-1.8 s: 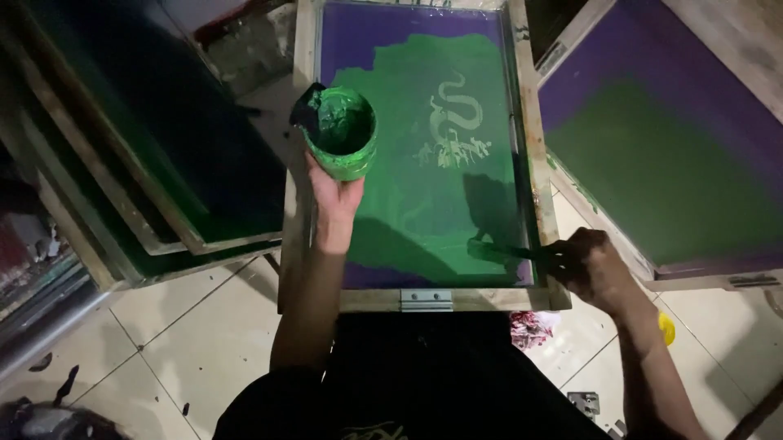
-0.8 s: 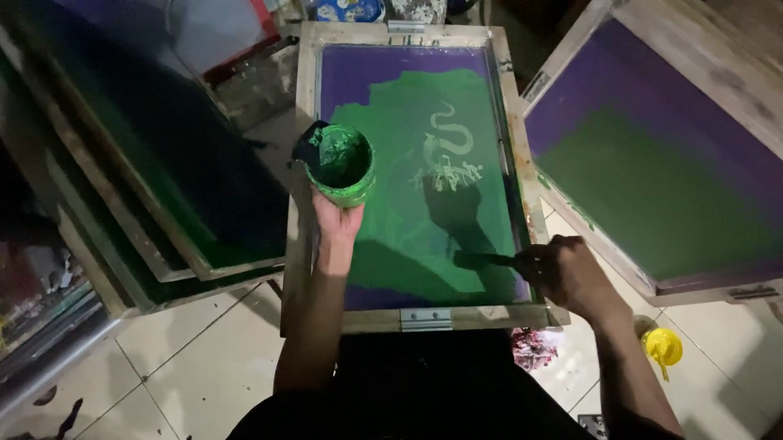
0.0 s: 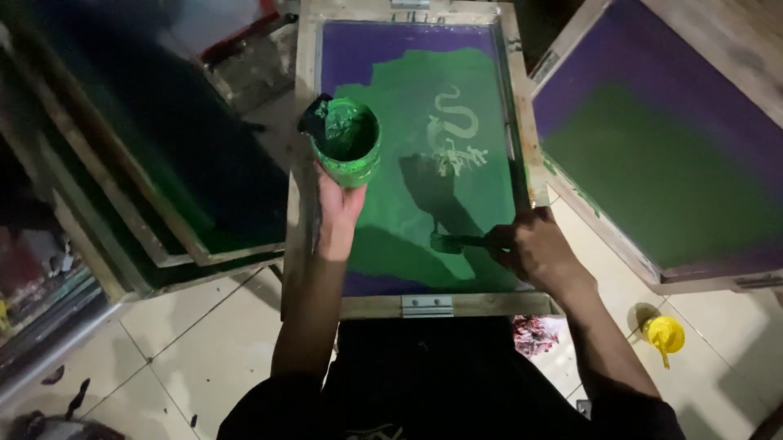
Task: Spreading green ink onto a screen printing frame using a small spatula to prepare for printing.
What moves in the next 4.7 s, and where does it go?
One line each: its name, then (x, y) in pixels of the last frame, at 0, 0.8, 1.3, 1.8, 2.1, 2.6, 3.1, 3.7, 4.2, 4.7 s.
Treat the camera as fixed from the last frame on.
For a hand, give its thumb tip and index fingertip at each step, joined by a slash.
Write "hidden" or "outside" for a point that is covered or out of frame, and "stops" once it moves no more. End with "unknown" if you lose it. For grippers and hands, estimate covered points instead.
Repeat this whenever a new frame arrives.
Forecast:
green ink cup: hidden (336, 135) (354, 149) (345, 152) (341, 141) (337, 146) (334, 148) hidden hidden hidden
small ink-covered spatula: (476, 242) (487, 179) (421, 170) (450, 169) (419, 187) (535, 252) (535, 248) (552, 249) (538, 247) (541, 243)
right hand: (512, 251)/(512, 250) (510, 215)/(513, 212) (475, 195)/(464, 194) (491, 204)/(488, 197) (455, 208)/(452, 205) (555, 264)/(550, 254) (564, 257)/(560, 246) (592, 239)/(585, 244) (557, 257)/(548, 246) (564, 251)/(555, 238)

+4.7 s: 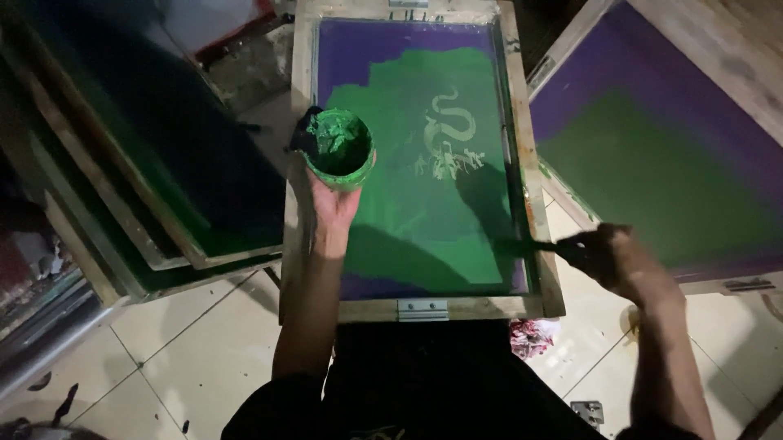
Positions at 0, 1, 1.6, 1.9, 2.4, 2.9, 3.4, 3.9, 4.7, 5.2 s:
small ink-covered spatula: (540, 246) (493, 249) (529, 270) (514, 271) (478, 263) (521, 253) (499, 250) (489, 254) (446, 260) (474, 265)
right hand: (562, 254)/(554, 241) (535, 268)/(540, 261) (553, 282)/(544, 267) (540, 289)/(551, 285) (501, 283)/(509, 285) (542, 264)/(538, 251) (530, 267)/(539, 269) (514, 278)/(512, 270) (478, 270)/(479, 271) (502, 288)/(504, 279)

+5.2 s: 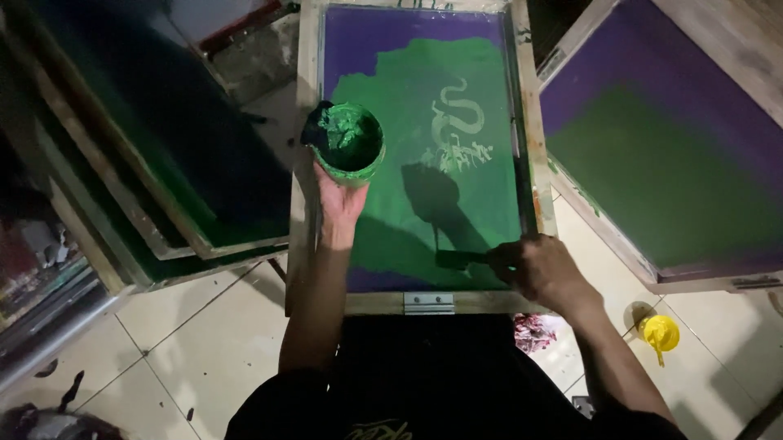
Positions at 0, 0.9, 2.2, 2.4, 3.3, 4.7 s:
small ink-covered spatula: (481, 258) (454, 251) (493, 273) (487, 273) (436, 265) (500, 263)
right hand: (508, 280)/(510, 272) (475, 281)/(478, 264) (511, 287)/(513, 281) (507, 293)/(511, 287) (470, 292)/(475, 274) (536, 291)/(534, 279)

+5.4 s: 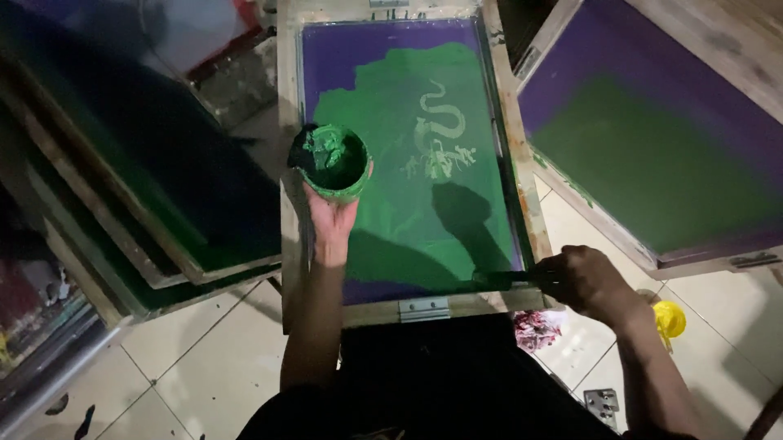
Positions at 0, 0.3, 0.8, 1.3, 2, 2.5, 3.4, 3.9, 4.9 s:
green ink cup: (333, 163) (336, 162) (356, 163) (377, 169) (367, 165) (347, 166) (349, 166) (364, 168) (394, 178)
small ink-covered spatula: (517, 276) (482, 278) (470, 174) (445, 178) (440, 185) (547, 237) (552, 256) (557, 254) (543, 258)
left hand: (310, 168)/(333, 148) (315, 167)/(339, 148) (321, 170)/(341, 149) (335, 170)/(351, 156) (327, 176)/(350, 153) (319, 172)/(338, 150) (326, 170)/(339, 147) (348, 169)/(367, 150) (378, 173)/(405, 160)
right hand: (546, 285)/(543, 279) (509, 294)/(515, 290) (495, 206)/(496, 189) (498, 194)/(484, 192) (491, 204)/(473, 196) (566, 258)/(564, 243) (574, 263)/(568, 251) (576, 260)/(567, 251) (585, 269)/(581, 257)

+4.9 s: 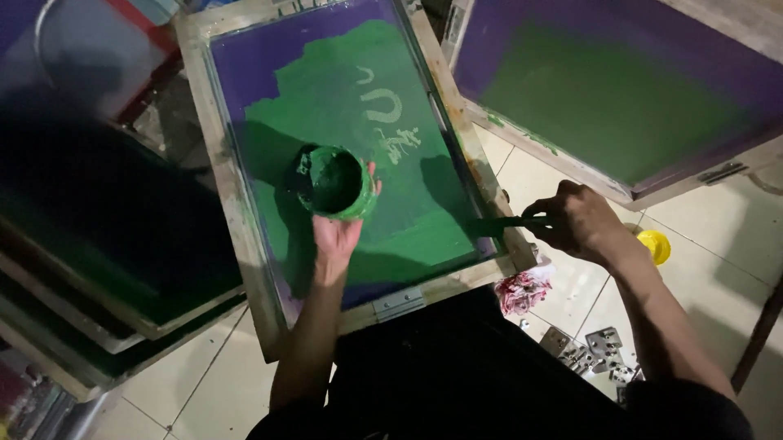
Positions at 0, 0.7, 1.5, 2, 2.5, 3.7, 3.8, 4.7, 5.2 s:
small ink-covered spatula: (513, 222) (484, 225) (489, 216) (492, 210) (480, 213) (485, 228) (476, 228) (513, 239) (486, 242)
right hand: (555, 225)/(548, 214) (503, 237)/(497, 225) (511, 228)/(505, 214) (513, 225)/(506, 210) (497, 224)/(494, 211) (501, 241)/(496, 228) (495, 243)/(493, 232) (535, 241)/(524, 234) (500, 255)/(499, 247)

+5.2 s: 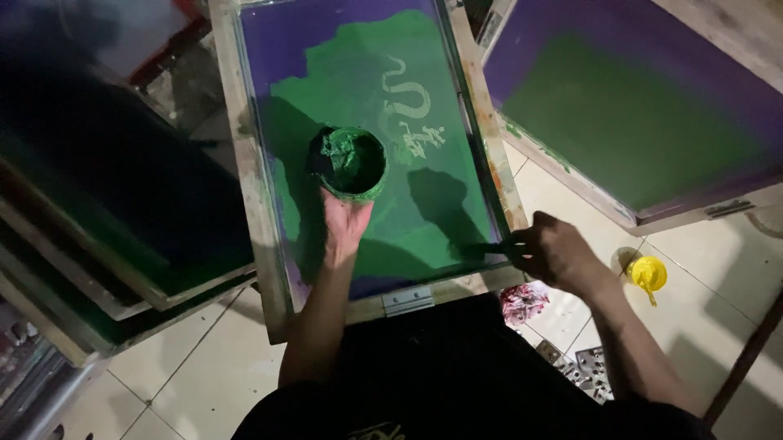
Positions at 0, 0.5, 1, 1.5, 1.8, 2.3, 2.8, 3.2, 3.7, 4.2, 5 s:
small ink-covered spatula: (502, 248) (491, 243) (526, 251) (494, 252) (475, 258) (456, 250) (520, 252) (485, 256) (526, 246) (501, 247) (443, 248)
right hand: (514, 262)/(514, 254) (517, 263)/(510, 248) (548, 251)/(535, 244) (516, 261)/(520, 253) (506, 273)/(510, 257) (499, 271)/(489, 252) (547, 260)/(531, 246) (507, 279)/(508, 269) (549, 259)/(541, 245) (528, 262)/(521, 250) (472, 263)/(472, 252)

